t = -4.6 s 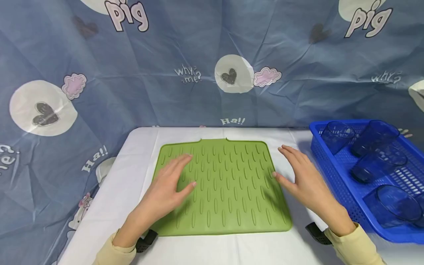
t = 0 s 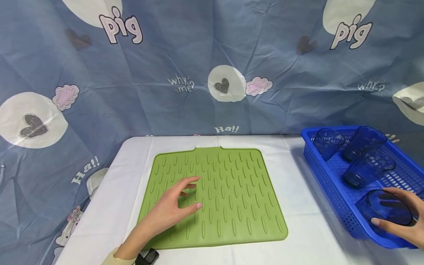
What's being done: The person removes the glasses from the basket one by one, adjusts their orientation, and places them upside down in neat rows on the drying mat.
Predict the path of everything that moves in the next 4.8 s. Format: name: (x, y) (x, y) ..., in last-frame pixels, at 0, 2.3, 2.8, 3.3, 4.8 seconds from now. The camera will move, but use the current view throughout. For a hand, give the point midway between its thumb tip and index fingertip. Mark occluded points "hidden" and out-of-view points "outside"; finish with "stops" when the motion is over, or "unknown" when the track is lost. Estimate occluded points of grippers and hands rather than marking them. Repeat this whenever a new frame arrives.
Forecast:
translucent blue drinking glass: (383, 209) hidden hidden hidden (304, 153)
left hand: (197, 191) (195, 195) (197, 199) (197, 197) (189, 185)

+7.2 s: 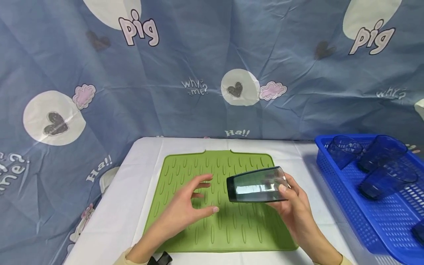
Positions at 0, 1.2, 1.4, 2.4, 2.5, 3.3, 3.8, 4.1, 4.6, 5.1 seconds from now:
translucent blue drinking glass: (257, 185) (238, 201) (237, 201) (230, 199) (228, 197) (210, 183) (199, 179) (192, 177) (184, 175) (171, 174)
left hand: (212, 192) (220, 203) (219, 202) (209, 197) (208, 195) (192, 180) (180, 174) (175, 173) (169, 170) (159, 165)
right hand: (273, 179) (255, 193) (254, 193) (249, 195) (250, 194) (257, 189) (260, 187) stops

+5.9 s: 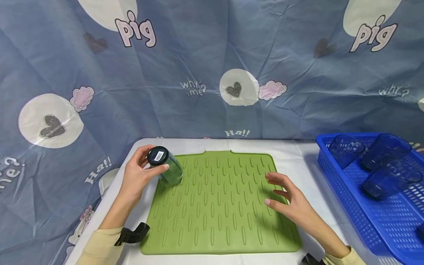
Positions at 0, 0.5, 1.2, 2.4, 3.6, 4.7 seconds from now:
translucent blue drinking glass: (166, 166) (173, 161) stops
left hand: (158, 156) (166, 151) (169, 148) (163, 147) (205, 185) (211, 200)
right hand: (263, 186) (264, 185) (265, 184) (267, 183) (271, 180) (285, 177)

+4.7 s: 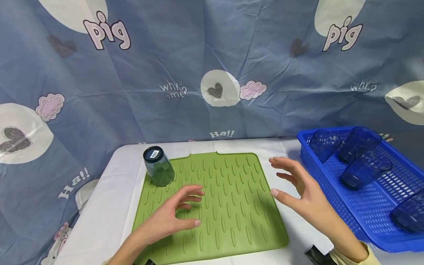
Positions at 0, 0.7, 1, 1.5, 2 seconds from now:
right hand: (269, 176) (303, 175) (314, 173) (335, 172) (360, 170)

